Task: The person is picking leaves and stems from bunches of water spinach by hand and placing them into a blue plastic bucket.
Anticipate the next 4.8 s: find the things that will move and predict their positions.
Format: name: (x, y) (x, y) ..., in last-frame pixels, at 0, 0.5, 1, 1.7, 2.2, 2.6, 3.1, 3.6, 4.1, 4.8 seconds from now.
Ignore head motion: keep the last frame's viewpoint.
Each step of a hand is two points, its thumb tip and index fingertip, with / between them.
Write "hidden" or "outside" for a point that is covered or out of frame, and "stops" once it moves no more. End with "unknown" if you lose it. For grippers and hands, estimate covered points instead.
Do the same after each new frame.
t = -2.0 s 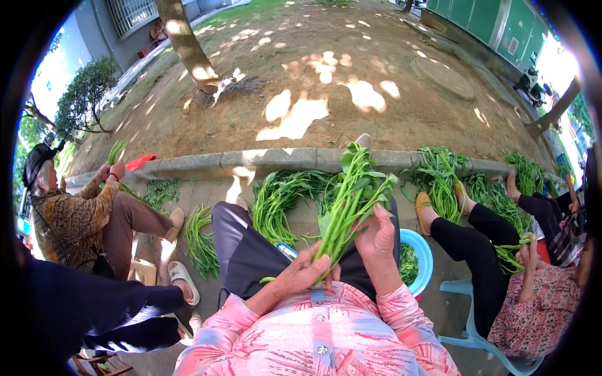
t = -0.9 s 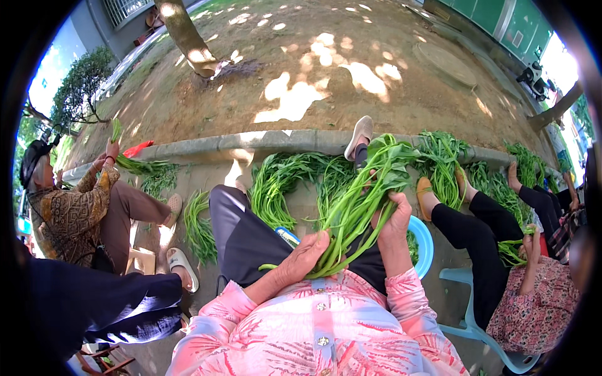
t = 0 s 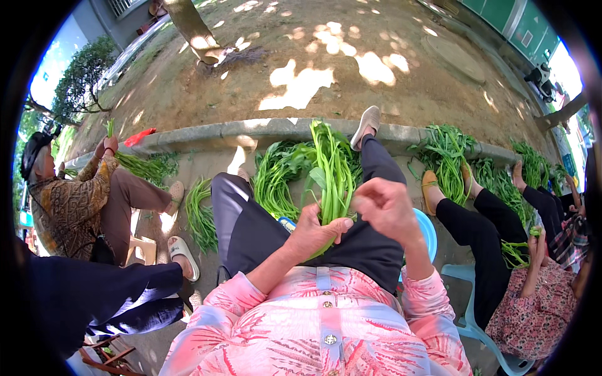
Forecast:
bunch of water spinach: (332, 183) (316, 188) (315, 175) (286, 172) (276, 170) (276, 172) (280, 172) (279, 174) (282, 162) (267, 170)
left hand: (351, 222)/(349, 208) (340, 217)/(335, 201) (335, 214)/(332, 190) (286, 203)/(287, 202) (275, 192)/(280, 195) (271, 190)/(281, 194) (278, 190)/(287, 192) (281, 185)/(286, 187) (297, 221)/(296, 209) (281, 208)/(280, 195)
right hand: (357, 200)/(359, 201) (350, 209)/(346, 209) (383, 182)/(379, 182) (361, 195)/(354, 193) (345, 203)/(340, 197) (345, 203)/(341, 200) (347, 196)/(338, 195) (336, 205)/(322, 219) (335, 207)/(330, 211) (354, 191)/(339, 196)

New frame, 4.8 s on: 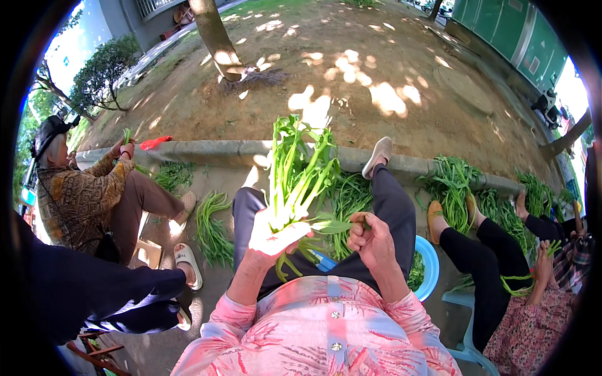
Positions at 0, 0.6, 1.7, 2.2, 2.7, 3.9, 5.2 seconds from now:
bunch of water spinach: (294, 191) (295, 192) (308, 198) (301, 197) (306, 200) stops
left hand: (304, 226)/(304, 214) (307, 221)/(305, 212) (301, 241)/(307, 232) (306, 236)/(302, 230) (310, 238)/(310, 233) (308, 236)/(310, 226) (314, 236)/(313, 226)
right hand: (368, 216)/(354, 219) (339, 243)/(334, 242) (339, 221)/(335, 225) (350, 231)/(343, 230) (355, 219)/(351, 214) (355, 221)/(344, 224) (348, 221)/(342, 228)

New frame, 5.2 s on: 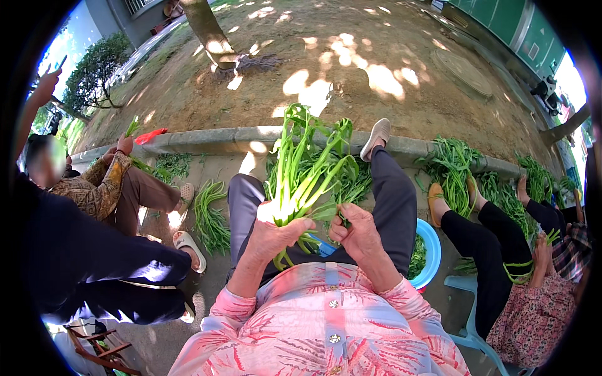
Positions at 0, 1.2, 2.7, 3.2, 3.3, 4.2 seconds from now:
bunch of water spinach: (301, 183) (301, 182) (287, 175) (277, 174) (276, 174) (292, 182)
left hand: (309, 221)/(308, 210) (311, 221)/(310, 213) (305, 221)/(304, 216) (298, 219)/(298, 214) (294, 220)/(294, 212) (312, 225)/(309, 216)
right hand: (345, 204)/(339, 211) (435, 191)/(430, 192) (344, 204)/(338, 208) (358, 200)/(360, 206) (367, 198)/(363, 201) (350, 199)/(345, 204)

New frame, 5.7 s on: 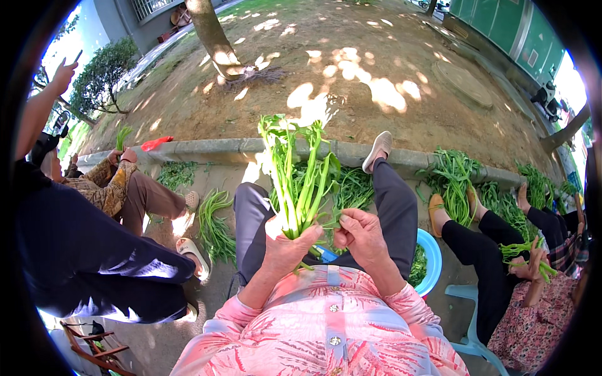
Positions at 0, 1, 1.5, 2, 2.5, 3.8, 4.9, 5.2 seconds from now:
bunch of water spinach: (298, 191) (303, 193) (305, 194) (311, 197) (308, 197) (303, 193) (306, 192) (305, 187)
left hand: (317, 227)/(314, 216) (312, 229)/(310, 215) (316, 231)/(315, 220) (329, 236)/(326, 224) (323, 236)/(319, 224) (318, 234)/(316, 223) (329, 246)/(328, 238) (331, 249)/(329, 242)
right hand: (343, 217)/(336, 221) (354, 208)/(351, 212) (350, 209)/(343, 214) (359, 206)/(356, 213) (371, 206)/(366, 208) (347, 215)/(339, 217) (433, 234)/(431, 239) (426, 251)/(428, 253)

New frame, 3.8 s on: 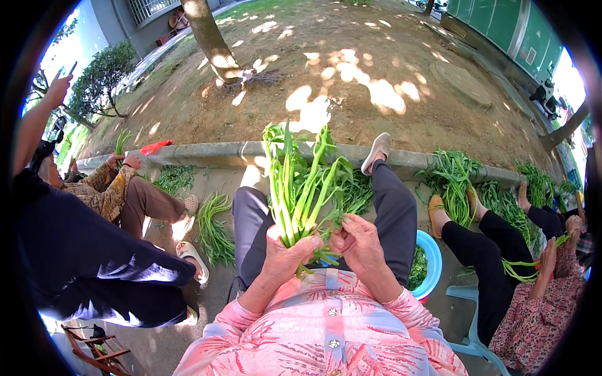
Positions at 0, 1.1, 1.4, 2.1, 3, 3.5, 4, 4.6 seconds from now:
bunch of water spinach: (301, 197) (304, 197) (303, 191) (352, 200) (364, 216) (309, 183) (299, 190) (304, 197)
left hand: (317, 239)/(314, 228) (328, 250)/(326, 243) (330, 254)/(328, 247) (335, 254)/(331, 237) (342, 273)/(336, 235) (309, 199)/(314, 193) (303, 172)/(306, 170) (299, 172)/(309, 170)
right hand: (346, 219)/(337, 222) (434, 236)/(432, 241) (426, 253)/(429, 255) (365, 224)/(344, 213) (367, 202)/(363, 201) (356, 176)/(350, 169) (308, 237)/(318, 198) (323, 230)/(316, 206)

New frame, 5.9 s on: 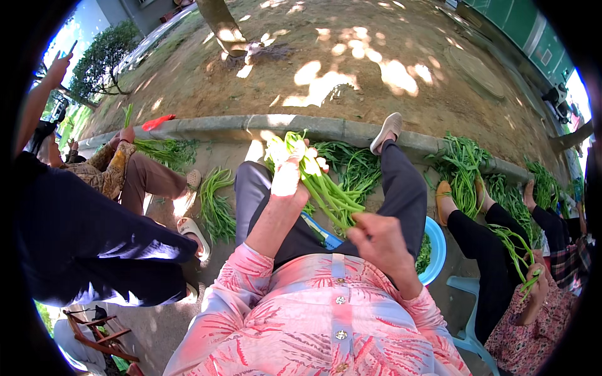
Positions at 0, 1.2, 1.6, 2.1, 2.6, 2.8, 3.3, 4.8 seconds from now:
bunch of water spinach: (315, 180) (326, 192) (327, 181) (357, 207) (349, 177) (338, 165) (287, 149) (298, 166)
left hand: (300, 142)/(307, 141) (322, 153)/(338, 159) (335, 161)/(340, 172) (355, 238)/(357, 229) (354, 204)/(342, 185) (339, 184)/(335, 181) (286, 136)/(283, 137) (281, 192)/(271, 189)
right hand: (355, 227)/(357, 217) (343, 225)/(348, 220) (346, 229)/(346, 222) (377, 186)/(350, 170) (360, 145)/(356, 150) (352, 135)/(341, 141) (373, 182)/(370, 183) (363, 183)/(359, 184)

